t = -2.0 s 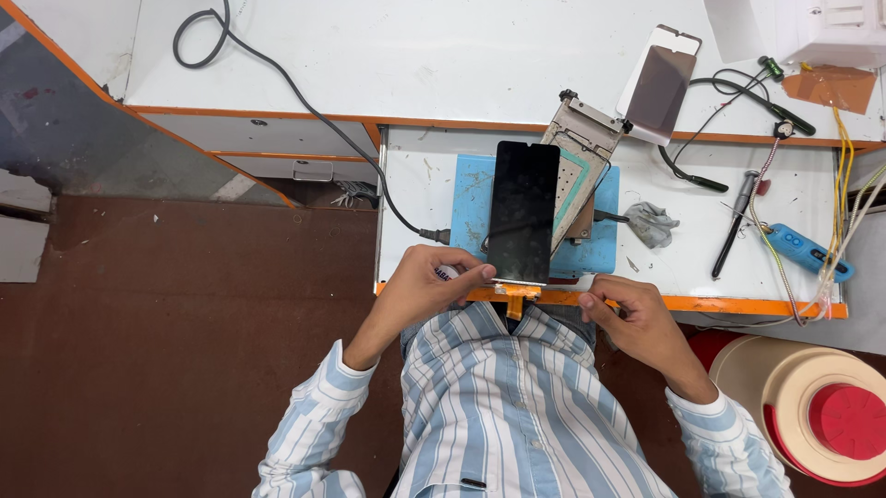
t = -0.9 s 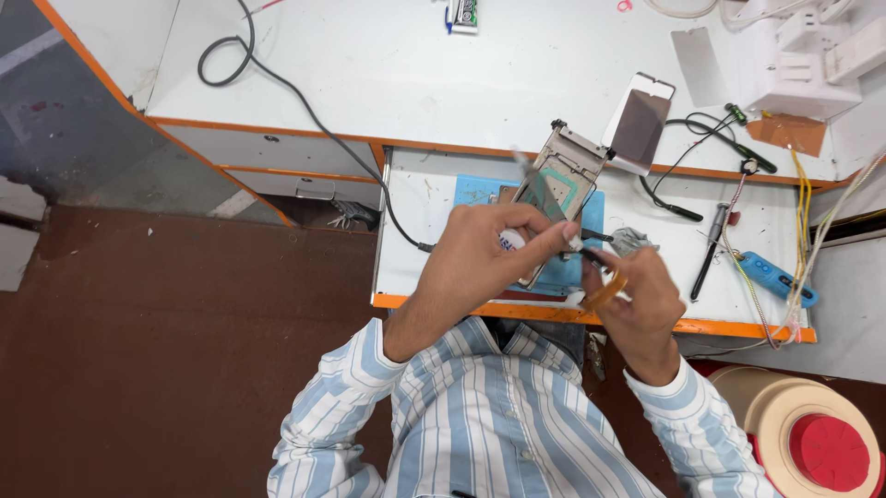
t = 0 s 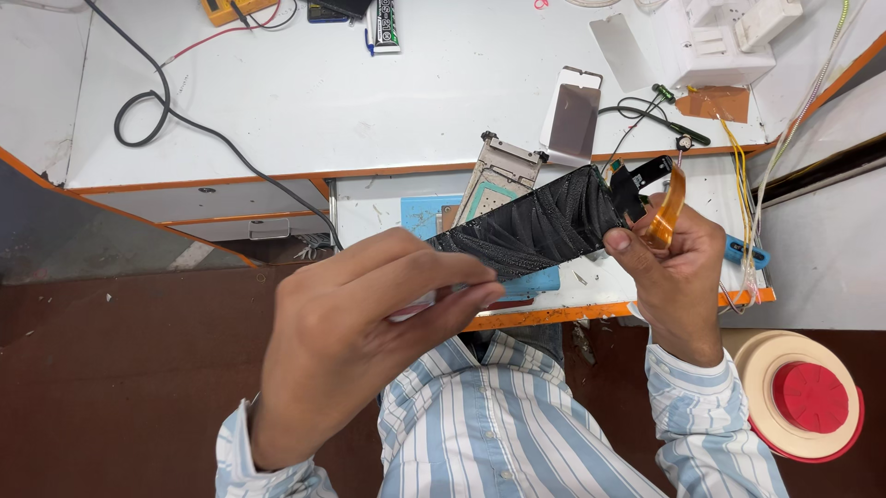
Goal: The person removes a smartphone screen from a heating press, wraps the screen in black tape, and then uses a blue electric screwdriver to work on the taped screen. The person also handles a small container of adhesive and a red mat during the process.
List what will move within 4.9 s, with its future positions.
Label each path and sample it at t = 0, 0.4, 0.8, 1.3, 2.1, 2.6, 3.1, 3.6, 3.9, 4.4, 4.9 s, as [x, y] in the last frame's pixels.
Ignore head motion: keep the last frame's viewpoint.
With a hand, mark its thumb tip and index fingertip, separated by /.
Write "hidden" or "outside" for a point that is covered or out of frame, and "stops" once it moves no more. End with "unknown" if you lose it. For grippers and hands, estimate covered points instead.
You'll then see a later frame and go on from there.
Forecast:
black phone display with orange flex cable: [533, 230] [524, 260] [531, 305] [527, 307] [507, 177] [539, 69] [596, 60] [548, 90] [541, 99] stops
small round white and red wire spool: [422, 302] [321, 268] [273, 223] [278, 179] [375, 200] [271, 128] [281, 49] [355, 100] stops
left hand: [489, 298]/[473, 273] [417, 244]/[397, 227] [379, 194]/[361, 177] [377, 163]/[360, 147] [425, 193]/[415, 185] [313, 118]/[310, 113] outside [359, 42]/[355, 35] [332, 54]/[332, 30] [383, 203]/[387, 189] [400, 221]/[398, 208]
right hand: [611, 235]/[637, 246] [607, 251]/[640, 272] [601, 288]/[613, 285] [590, 278]/[604, 281] [584, 135]/[587, 145] [619, 59]/[619, 66] [649, 57]/[643, 64] [577, 103]/[569, 105] [586, 138]/[573, 130] [560, 234]/[546, 221] [589, 197]/[584, 200]

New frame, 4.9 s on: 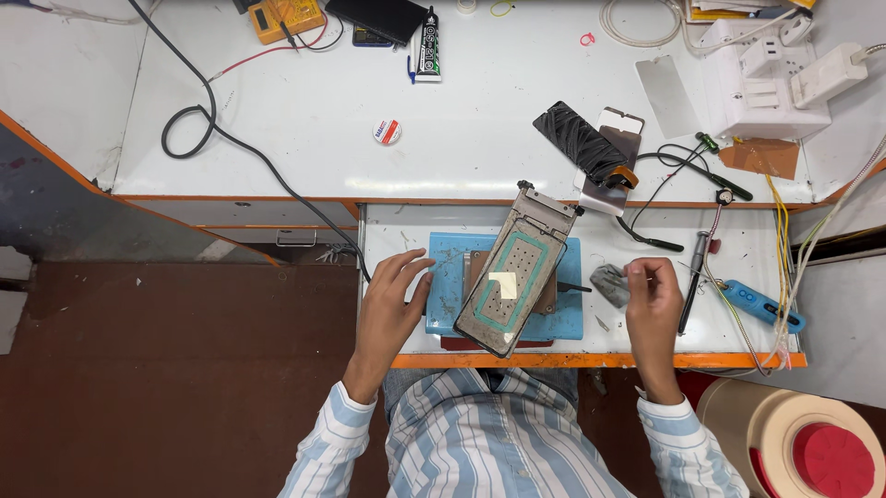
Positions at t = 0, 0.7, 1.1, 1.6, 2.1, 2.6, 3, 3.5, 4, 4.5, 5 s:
clear phone glass with black border: [509, 285] [520, 283] [668, 287] [617, 300] stops
left hand: [431, 277]/[430, 262] [431, 284]/[426, 282] [436, 302]/[421, 264] [440, 351]/[412, 274] [385, 263]/[405, 246] [385, 268]/[418, 239] [370, 263]/[402, 244] [412, 317]/[405, 299] [409, 321]/[401, 300] stops
right hand: [624, 265]/[617, 264] [579, 256]/[577, 258] [726, 299]/[716, 300] [596, 328]/[608, 273] [542, 330]/[551, 312] [545, 323]/[545, 320] [606, 286]/[572, 285] [620, 210]/[575, 190] [495, 147]/[451, 183] [422, 157]/[410, 204] [517, 226]/[514, 234]

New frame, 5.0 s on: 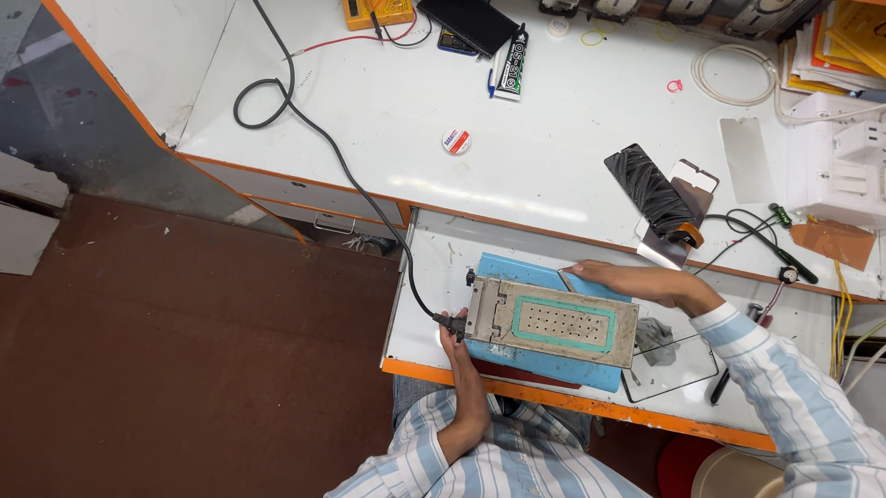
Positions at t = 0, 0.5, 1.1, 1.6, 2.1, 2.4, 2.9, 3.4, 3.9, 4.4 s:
blue heating press with metal plate: [552, 320] [549, 320] [534, 317] [442, 229] [396, 185] [366, 161] [262, 83] [257, 75] [261, 82] [261, 82]
black power cord: [310, 122] [310, 122] [310, 122] [310, 122] [310, 122] [239, 53] outside [203, 126] stops
left hand: [455, 342]/[442, 322] [466, 333]/[448, 317] [455, 302]/[437, 281] [365, 164]/[378, 152] [294, 87]/[273, 62] [242, 88]/[223, 89] [148, 46]/[175, 56] [124, 73]/[142, 58] [76, 148]/[94, 137] [485, 129]/[468, 94]
right hand: [582, 268]/[570, 272] [588, 267]/[574, 281] [587, 277]/[575, 280] [484, 243]/[468, 241] [430, 211]/[423, 221] [387, 175]/[387, 202] [236, 71]/[286, 112] [275, 67]/[283, 82] [368, 132]/[354, 130] [478, 120]/[480, 111]

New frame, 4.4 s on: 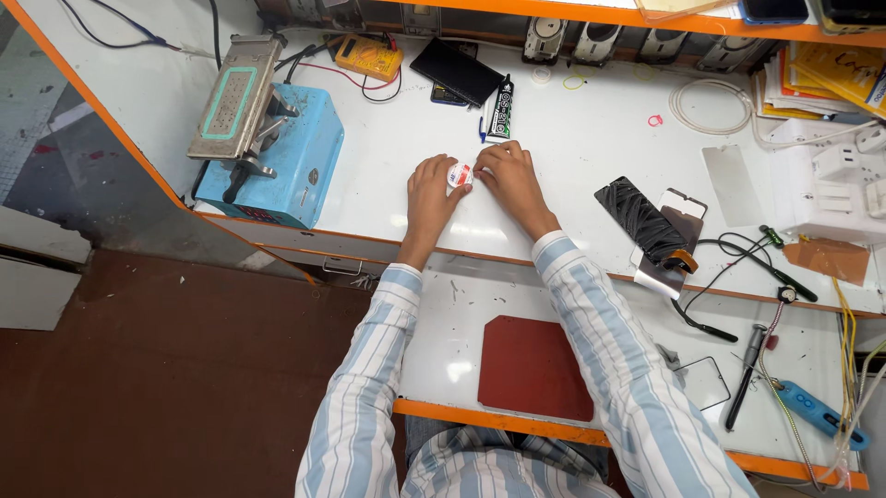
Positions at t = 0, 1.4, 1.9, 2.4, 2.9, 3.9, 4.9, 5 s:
small round white and red wire spool: [460, 176] [548, 319] [547, 334] [553, 342] [550, 325] [564, 329] [558, 330] [553, 319]
left hand: [476, 178]/[458, 148] [545, 343]/[576, 317] [555, 352]/[571, 340] [562, 356]/[572, 339] [557, 338]/[569, 328] [564, 346]/[580, 332] [574, 348]/[580, 329] [565, 332]/[573, 321]
right hand: [469, 171]/[470, 162] [558, 343]/[554, 322] [573, 357]/[545, 342] [590, 363]/[545, 345] [581, 352]/[548, 329] [589, 349]/[553, 330] [598, 349]/[556, 334] [590, 338]/[558, 325]

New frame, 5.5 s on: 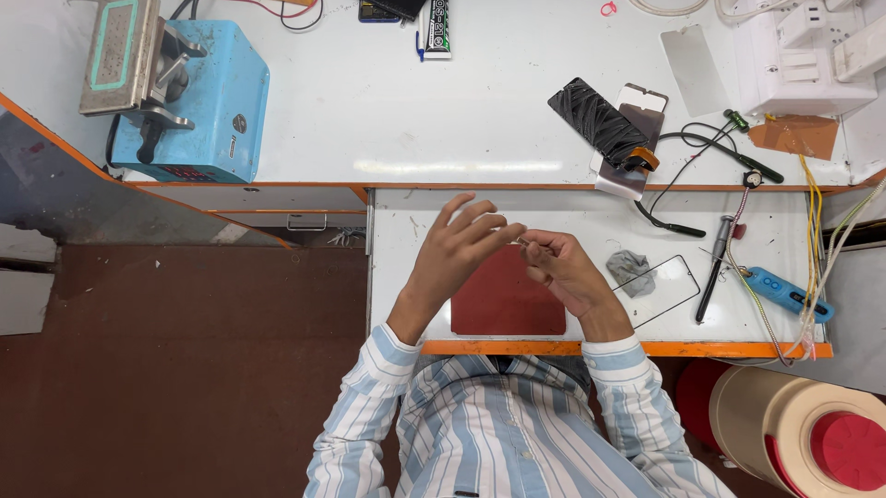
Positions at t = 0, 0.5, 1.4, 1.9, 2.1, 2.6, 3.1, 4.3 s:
small round white and red wire spool: [523, 243] [528, 246] [498, 229] [501, 239] [512, 252] [517, 260] [514, 257] [472, 112]
left hand: [502, 239]/[520, 227] [510, 254]/[527, 229] [496, 236]/[503, 212] [493, 244]/[511, 208] [496, 262]/[524, 225] [509, 266]/[514, 238] [505, 265]/[512, 236] [481, 131]/[483, 100]
right hand: [534, 244]/[511, 241] [538, 241]/[511, 241] [561, 254]/[555, 258] [581, 236]/[567, 248] [572, 237]/[559, 244] [534, 241]/[525, 240] [517, 268]/[516, 257] [514, 252]/[505, 249]

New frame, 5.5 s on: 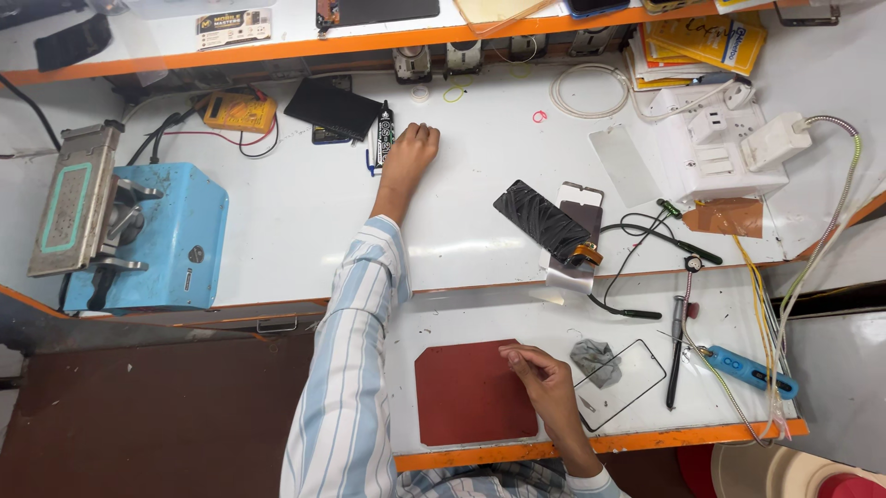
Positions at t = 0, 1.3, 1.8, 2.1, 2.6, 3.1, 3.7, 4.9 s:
black phone display with orange flex cable: [541, 221] [519, 231] [465, 369] [463, 367] [459, 373] [467, 373] [474, 365] [460, 367]
brown reflective film sheet: [574, 242] hidden [569, 266] [571, 240] [568, 247] stops
blue electric screwdriver: [750, 372] [750, 372] [750, 372] [750, 372] [730, 365] [736, 374] [770, 352] [544, 421]
left hand: [422, 133]/[434, 119] [469, 344]/[477, 318] [453, 389]/[451, 384] [451, 387]/[451, 374] [450, 398]/[452, 377] [452, 399]/[442, 373] [462, 436]/[445, 384] [473, 434]/[469, 401]
right hand: [513, 355]/[503, 352] [512, 303]/[545, 234] [562, 281]/[599, 256] [562, 252]/[609, 230] [697, 411]/[708, 359] [705, 410]/[709, 373] [733, 381]/[761, 387] [519, 453]/[521, 420]

